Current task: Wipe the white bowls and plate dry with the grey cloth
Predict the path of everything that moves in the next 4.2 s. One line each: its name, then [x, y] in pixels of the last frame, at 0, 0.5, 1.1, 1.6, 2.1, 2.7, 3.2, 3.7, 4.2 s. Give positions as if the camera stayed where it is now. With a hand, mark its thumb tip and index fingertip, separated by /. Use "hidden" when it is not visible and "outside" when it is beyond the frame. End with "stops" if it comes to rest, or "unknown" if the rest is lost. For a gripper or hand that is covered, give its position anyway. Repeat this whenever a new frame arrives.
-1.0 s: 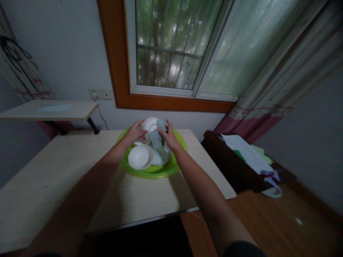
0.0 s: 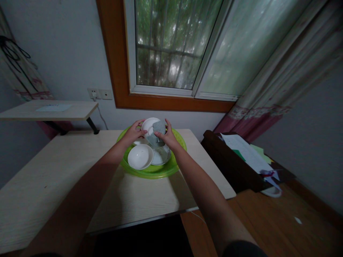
grey cloth: [157, 133] [156, 133] [156, 133] [155, 133] [150, 125] [153, 131] [153, 126] [152, 128] [155, 130]
right hand: [155, 132]/[166, 119] [155, 129]/[164, 120] [156, 129]/[165, 121] [161, 127]/[160, 125] [150, 135]/[146, 129] [156, 129]/[154, 127] [153, 133]/[148, 130] [151, 136]/[146, 134] [159, 131]/[155, 129]

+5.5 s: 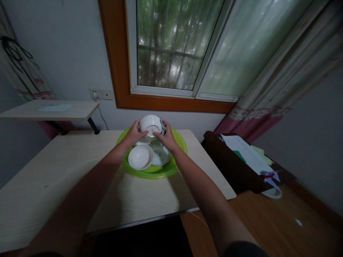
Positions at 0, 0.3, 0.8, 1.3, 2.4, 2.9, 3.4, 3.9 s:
grey cloth: [163, 128] [162, 127] [154, 124] [163, 128] [153, 124] [164, 129] [163, 129] [154, 128]
left hand: [148, 132]/[144, 121] [149, 133]/[146, 121] [148, 135]/[146, 124] [149, 135]/[145, 123] [148, 137]/[147, 128] [149, 134]/[144, 122] [149, 136]/[146, 122] [149, 137]/[148, 125]
right hand: [154, 132]/[161, 121] [155, 131]/[158, 121] [153, 135]/[147, 128] [153, 133]/[160, 120] [149, 138]/[145, 128] [154, 131]/[161, 120] [154, 133]/[161, 120] [150, 138]/[149, 124]

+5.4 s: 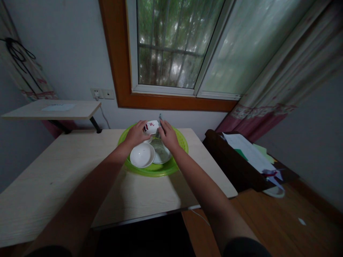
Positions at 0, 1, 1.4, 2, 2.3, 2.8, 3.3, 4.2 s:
grey cloth: [160, 125] [166, 127] [163, 125] [162, 124] [167, 129] [163, 125] [152, 124] [162, 126]
right hand: [159, 128]/[158, 120] [155, 131]/[164, 119] [155, 132]/[160, 119] [154, 132]/[159, 118] [155, 133]/[162, 120] [154, 133]/[161, 118] [154, 132]/[150, 122] [155, 134]/[160, 119]

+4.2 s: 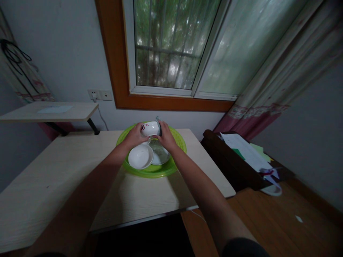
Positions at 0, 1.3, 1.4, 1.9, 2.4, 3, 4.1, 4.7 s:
white bowl with red pattern: [151, 128] [145, 124] [145, 124] [149, 125] [146, 126] [143, 123] [149, 128] [151, 128]
grey cloth: [160, 126] [152, 125] [151, 124] [159, 131] [157, 124] [148, 129] [159, 127] [161, 125]
left hand: [148, 137]/[146, 126] [146, 133]/[141, 126] [145, 131]/[139, 124] [147, 131]/[141, 125] [144, 128]/[141, 125] [141, 126]/[137, 125] [146, 130]/[143, 127] [147, 131]/[146, 124]
right hand: [153, 135]/[157, 120] [147, 137]/[143, 126] [151, 133]/[149, 121] [153, 131]/[160, 121] [155, 129]/[156, 120] [147, 140]/[143, 132] [148, 138]/[156, 119] [149, 137]/[159, 118]

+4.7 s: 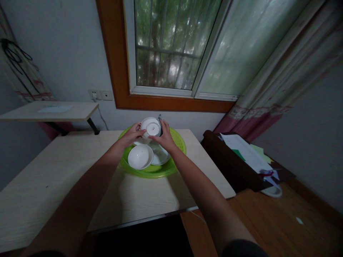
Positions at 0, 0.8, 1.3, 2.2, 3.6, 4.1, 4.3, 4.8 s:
white bowl with red pattern: [151, 128] [143, 125] [143, 126] [143, 126] [144, 126] [146, 127] stops
grey cloth: [161, 126] [147, 129] [148, 129] [149, 130] [147, 129] [153, 136] [156, 133] [155, 129]
left hand: [147, 131]/[146, 124] [141, 125]/[139, 121] [140, 126]/[139, 122] [140, 125]/[139, 122] [142, 127]/[141, 123] [142, 128]/[141, 124] [144, 130]/[143, 126] [145, 130]/[144, 125]
right hand: [149, 137]/[159, 119] [149, 137]/[144, 128] [149, 136]/[145, 128] [150, 136]/[145, 129] [149, 138]/[143, 131] [160, 127]/[154, 128] [161, 127]/[155, 125] [151, 134]/[153, 122]

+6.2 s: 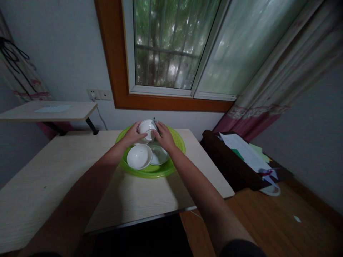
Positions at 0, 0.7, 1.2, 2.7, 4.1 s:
grey cloth: [158, 127] [154, 127] [153, 127] [152, 125] [149, 127]
left hand: [146, 136]/[144, 123] [145, 131]/[140, 120] stops
right hand: [153, 131]/[153, 122] [154, 131]/[151, 123] [152, 131]/[150, 122] [150, 133]/[147, 123] [148, 136]/[145, 125]

